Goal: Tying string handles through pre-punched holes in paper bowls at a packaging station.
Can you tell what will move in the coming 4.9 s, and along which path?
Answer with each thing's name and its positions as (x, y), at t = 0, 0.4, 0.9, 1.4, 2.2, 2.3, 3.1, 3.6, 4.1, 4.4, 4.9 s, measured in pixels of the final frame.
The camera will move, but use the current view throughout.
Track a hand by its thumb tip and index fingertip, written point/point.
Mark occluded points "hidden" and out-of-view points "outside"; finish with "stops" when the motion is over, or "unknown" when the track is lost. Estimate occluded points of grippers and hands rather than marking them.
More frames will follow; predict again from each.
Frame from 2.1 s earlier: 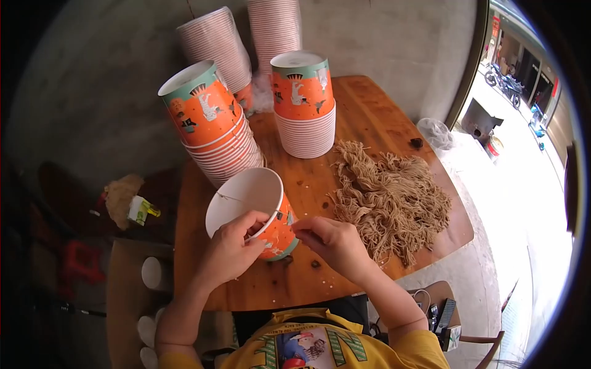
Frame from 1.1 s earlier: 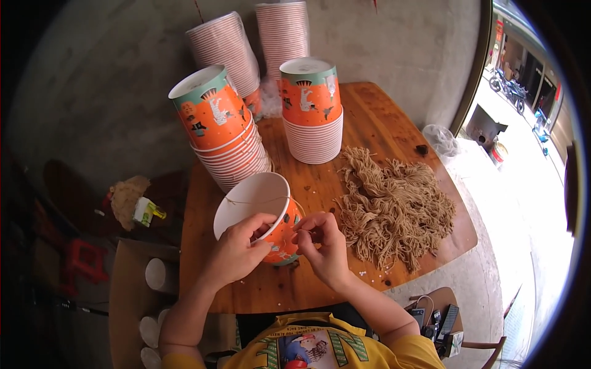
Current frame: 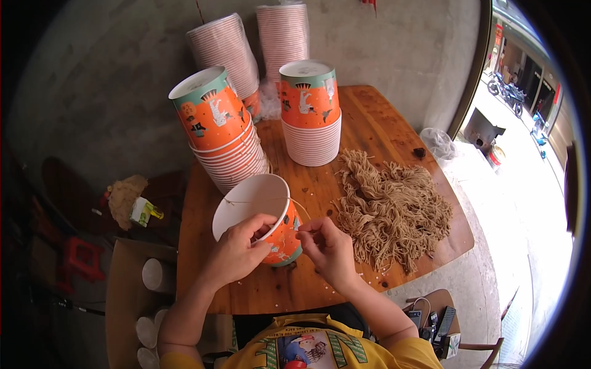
orange printed paper bowl: (258, 220) (258, 221) (258, 221) (262, 221) (263, 229) (263, 229) (276, 228) (278, 228) (269, 230) (274, 232) (275, 233)
piece of tan string: (297, 203) (296, 203) (296, 204) (308, 210) (309, 222) (309, 226) (313, 223) (313, 226) (308, 231) (312, 230) (302, 227)
left hand: (265, 242)/(275, 224) (265, 245)/(276, 223) (264, 246)/(277, 223) (286, 241)/(292, 231) (292, 232)/(292, 230) (290, 234)/(293, 231) (303, 225)/(311, 220) (311, 246)/(316, 235) (304, 236)/(306, 235) (309, 232)/(312, 231) (316, 236)/(319, 237)
right hand: (301, 235)/(305, 231) (294, 231)/(301, 227) (291, 231)/(298, 227) (299, 238)/(305, 233) (322, 244)/(322, 232) (329, 241)/(327, 231) (320, 230)/(317, 224) (316, 235)/(315, 230) (320, 241)/(312, 235) (322, 240)/(315, 234) (315, 234)/(304, 223)

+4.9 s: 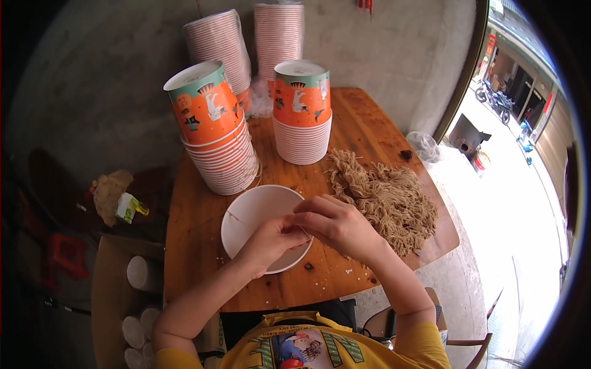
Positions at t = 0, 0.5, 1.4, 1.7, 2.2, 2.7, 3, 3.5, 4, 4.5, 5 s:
orange printed paper bowl: (267, 229) (269, 230) (266, 225) (267, 226) (270, 226) (270, 226) (269, 220) (268, 218) stops
piece of tan string: (294, 223) (305, 216) (310, 228) (313, 229) (312, 230) (312, 232) (312, 229) (313, 225) (310, 220) (301, 221) (302, 224)
left hand: (308, 233)/(310, 234) (308, 233)/(314, 234) (305, 230)/(306, 226) (306, 232)/(307, 229) (308, 231)/(310, 228) (307, 236)/(306, 229) (305, 232)/(306, 224) (306, 226)/(311, 218) (302, 221)/(308, 213) (293, 225)/(295, 211) (298, 228)/(303, 216)
right hand: (308, 230)/(297, 219) (326, 227)/(317, 213) (317, 238)/(320, 228) (322, 235)/(324, 230) (316, 245)/(318, 239) (318, 240)/(320, 226) (322, 238)/(321, 227) (318, 234)/(320, 221) (308, 226)/(314, 221) (309, 224)/(314, 221) (309, 228)/(313, 226)

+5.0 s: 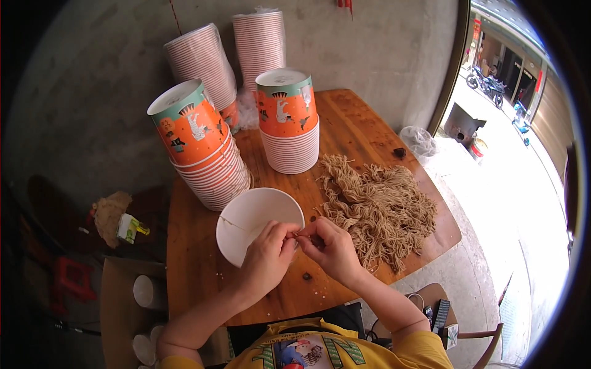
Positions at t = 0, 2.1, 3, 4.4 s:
left hand: (291, 240)/(295, 228) (296, 240)/(287, 224) (299, 241)/(291, 226) (305, 240)/(295, 224)
right hand: (302, 239)/(306, 237) (304, 240)/(306, 239) (308, 241)/(313, 235) (315, 245)/(313, 238)

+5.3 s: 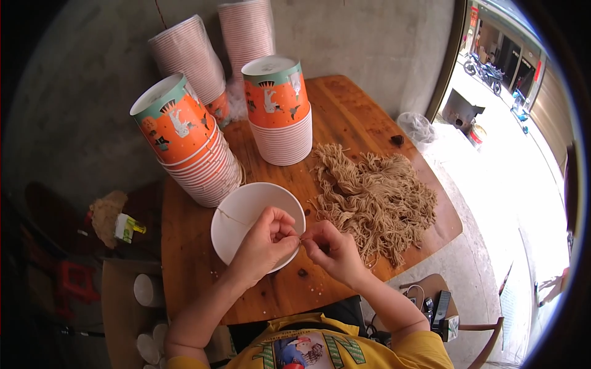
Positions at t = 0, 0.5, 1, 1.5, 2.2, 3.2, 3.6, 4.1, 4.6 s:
orange printed paper bowl: (258, 227) (256, 228) (256, 228) (256, 227) (256, 225) (254, 227) (256, 226) (255, 225) (246, 225)
piece of tan string: (300, 239) (298, 238) (298, 236) (300, 234) (297, 236) (295, 241) (298, 234) (296, 232) (287, 230)
left hand: (298, 238)/(290, 224) (294, 237)/(289, 223) (294, 237)/(289, 222) (297, 239)/(293, 227) (293, 238)/(287, 220) (288, 237)/(286, 225) (295, 237)/(292, 230) (294, 236)/(294, 232) (283, 235)/(282, 232)
right hand: (306, 244)/(307, 238) (303, 238)/(308, 230) (305, 242)/(306, 231) (303, 238)/(305, 234) (304, 239)/(304, 232) (303, 237)/(303, 236) (304, 234)/(305, 232) (301, 233)/(300, 229) (290, 231)/(289, 224)

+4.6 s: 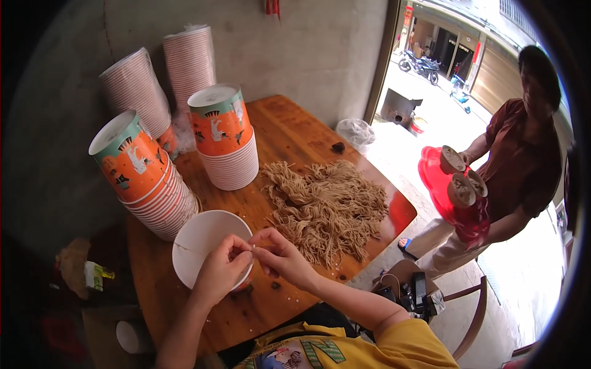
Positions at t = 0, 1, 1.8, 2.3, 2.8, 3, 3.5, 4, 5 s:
orange printed paper bowl: (213, 251) (205, 262) (205, 262) (202, 264) (208, 265) (208, 263) (213, 261) stops
piece of tan string: (252, 248) (242, 267) (242, 260) (235, 252) (231, 249) (231, 235) (256, 262) (244, 275) (258, 262)
left hand: (249, 253)/(248, 251) (227, 260)/(227, 258) (233, 254)/(233, 254) (237, 254)/(236, 253) (247, 260)/(249, 259) (246, 255)/(249, 258) (249, 251)/(253, 254) (253, 254)/(255, 254) (257, 270)/(251, 256)
right hand: (256, 248)/(252, 242) (252, 255)/(247, 250) (262, 259)/(250, 255) (256, 253)/(236, 253) (241, 247)/(227, 246) (255, 242)/(239, 233) (260, 265)/(265, 260) (254, 278)/(255, 270) (267, 263)/(262, 259)

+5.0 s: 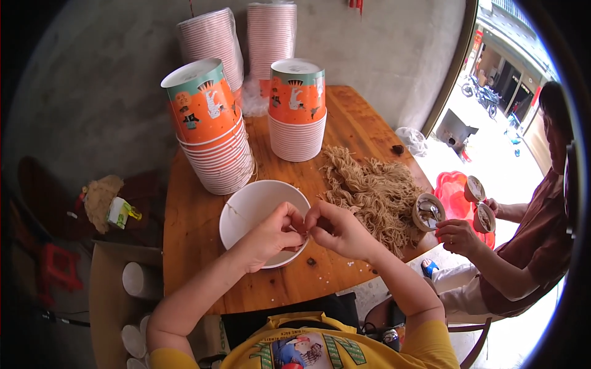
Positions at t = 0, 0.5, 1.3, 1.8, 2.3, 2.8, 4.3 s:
orange printed paper bowl: (264, 223) (264, 231) (256, 232) (255, 239) (247, 235) (246, 239) (266, 224)
piece of tan string: (307, 232) (309, 234) (299, 234) (297, 241) (289, 241) (289, 241) (292, 248)
left hand: (304, 239)/(301, 224) (308, 242)/(303, 226) (293, 237)/(293, 223) (295, 244)/(295, 228) (286, 243)/(280, 226) (281, 261)/(280, 242) (290, 252)/(291, 252)
right hand: (315, 234)/(312, 229) (314, 229)/(313, 224) (307, 241)/(310, 229) (307, 249)/(306, 237) (305, 253)/(298, 238) (309, 244)/(297, 234) (299, 252)/(302, 247)

